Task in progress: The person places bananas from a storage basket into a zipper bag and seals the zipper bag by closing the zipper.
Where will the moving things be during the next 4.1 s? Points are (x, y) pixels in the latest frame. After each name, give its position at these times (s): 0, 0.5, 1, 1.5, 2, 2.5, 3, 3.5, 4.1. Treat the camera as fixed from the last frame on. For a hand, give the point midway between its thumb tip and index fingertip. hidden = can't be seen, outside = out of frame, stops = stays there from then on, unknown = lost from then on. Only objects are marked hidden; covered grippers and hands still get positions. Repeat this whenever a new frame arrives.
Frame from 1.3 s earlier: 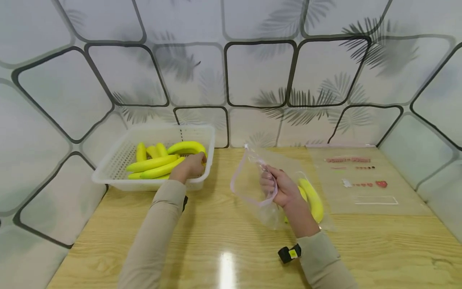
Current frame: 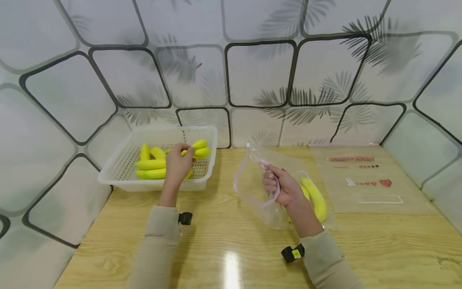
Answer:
bunch of two bananas: (195, 150) (193, 141) (208, 141) (214, 150) (233, 173) (236, 179) (240, 177) (239, 183) (242, 180)
left hand: (193, 148) (184, 147) (199, 152) (213, 174) (213, 189) (221, 195) (238, 193) (233, 198) (237, 187)

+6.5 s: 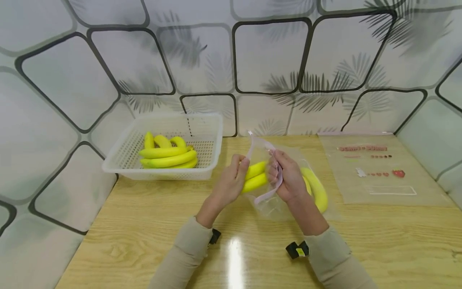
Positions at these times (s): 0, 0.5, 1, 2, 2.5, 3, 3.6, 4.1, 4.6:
bunch of two bananas: (256, 176) (258, 175) (257, 175) (259, 166) (260, 165) (261, 170) (260, 171) (263, 172) (264, 175)
left hand: (248, 161) (252, 167) (251, 170) (244, 168) (243, 168) (239, 165) (237, 167) (242, 163) (242, 161)

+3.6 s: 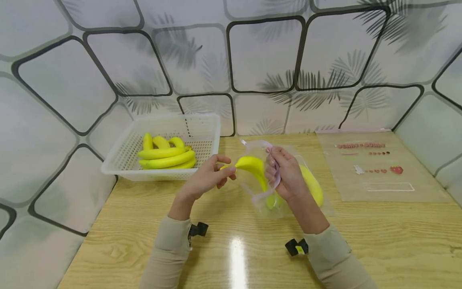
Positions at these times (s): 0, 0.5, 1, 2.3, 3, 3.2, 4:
clear zipper bag with pink seal: (281, 178) (281, 178) (281, 179) (281, 166) (297, 141) (301, 138) (278, 165)
bunch of two bananas: (257, 169) (259, 171) (261, 174) (279, 170) (300, 160) (304, 154) (283, 180)
yellow bananas: (313, 186) (313, 186) (313, 186) (301, 197) (297, 180) (307, 174) (299, 198)
left hand: (234, 166) (239, 162) (239, 160) (242, 152) (251, 104) (253, 107) (234, 147)
right hand: (270, 149) (271, 150) (272, 149) (291, 134) (324, 92) (325, 89) (280, 130)

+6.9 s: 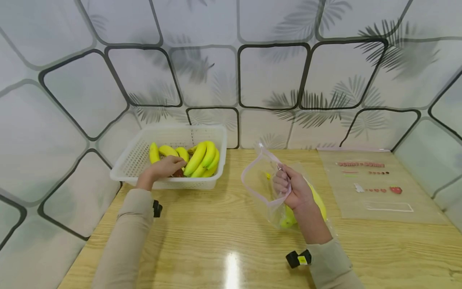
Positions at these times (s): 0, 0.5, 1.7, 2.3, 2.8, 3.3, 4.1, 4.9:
single yellow banana: (168, 152) hidden (172, 148) (170, 150) (170, 137) (213, 148) (240, 168) (248, 187)

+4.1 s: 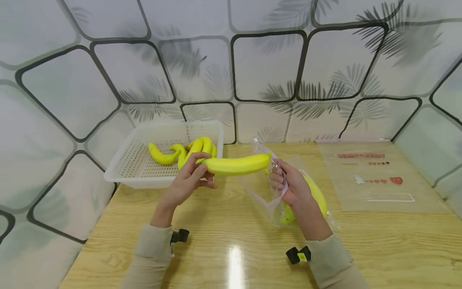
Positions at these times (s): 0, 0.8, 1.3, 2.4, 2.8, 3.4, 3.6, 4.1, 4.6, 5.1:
bunch of two bananas: (287, 210) (287, 210) (287, 210) (287, 210) (287, 210) (287, 210) (287, 210) (287, 210) (284, 199) (294, 191)
single yellow banana: (237, 165) (245, 185) (249, 181) (256, 185) (258, 190) (259, 189) (261, 189) (264, 190) (272, 190) (280, 180)
yellow bananas: (318, 197) (318, 197) (318, 197) (318, 197) (318, 197) (318, 197) (318, 197) (318, 197) (320, 194) (311, 212)
left hand: (211, 162) (229, 194) (234, 192) (242, 185) (245, 184) (244, 182) (244, 182) (247, 186) (247, 181) (249, 165)
right hand: (277, 160) (277, 160) (276, 158) (280, 156) (283, 155) (283, 154) (283, 153) (284, 154) (285, 154) (300, 141)

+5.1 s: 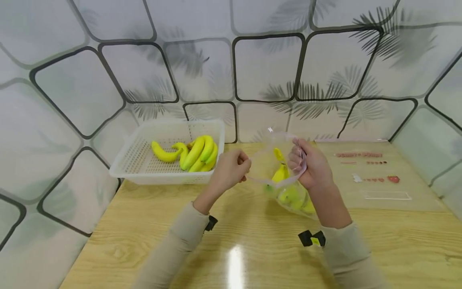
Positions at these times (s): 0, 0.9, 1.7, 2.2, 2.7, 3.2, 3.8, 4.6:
clear zipper bag with pink seal: (283, 173) (289, 180) (270, 182) stops
bunch of two bananas: (290, 185) (299, 187) (277, 195) stops
single yellow banana: (279, 177) (285, 190) (275, 196) stops
single yellow banana: (165, 155) (165, 155) (165, 155) (158, 151) (159, 152) (165, 142) (159, 135) (198, 135)
yellow bananas: (306, 205) (313, 213) (291, 213) stops
left hand: (249, 162) (248, 160) (207, 150) (177, 159) (178, 158) (178, 147) (158, 129) (188, 146)
right hand: (298, 140) (303, 136) (287, 154) stops

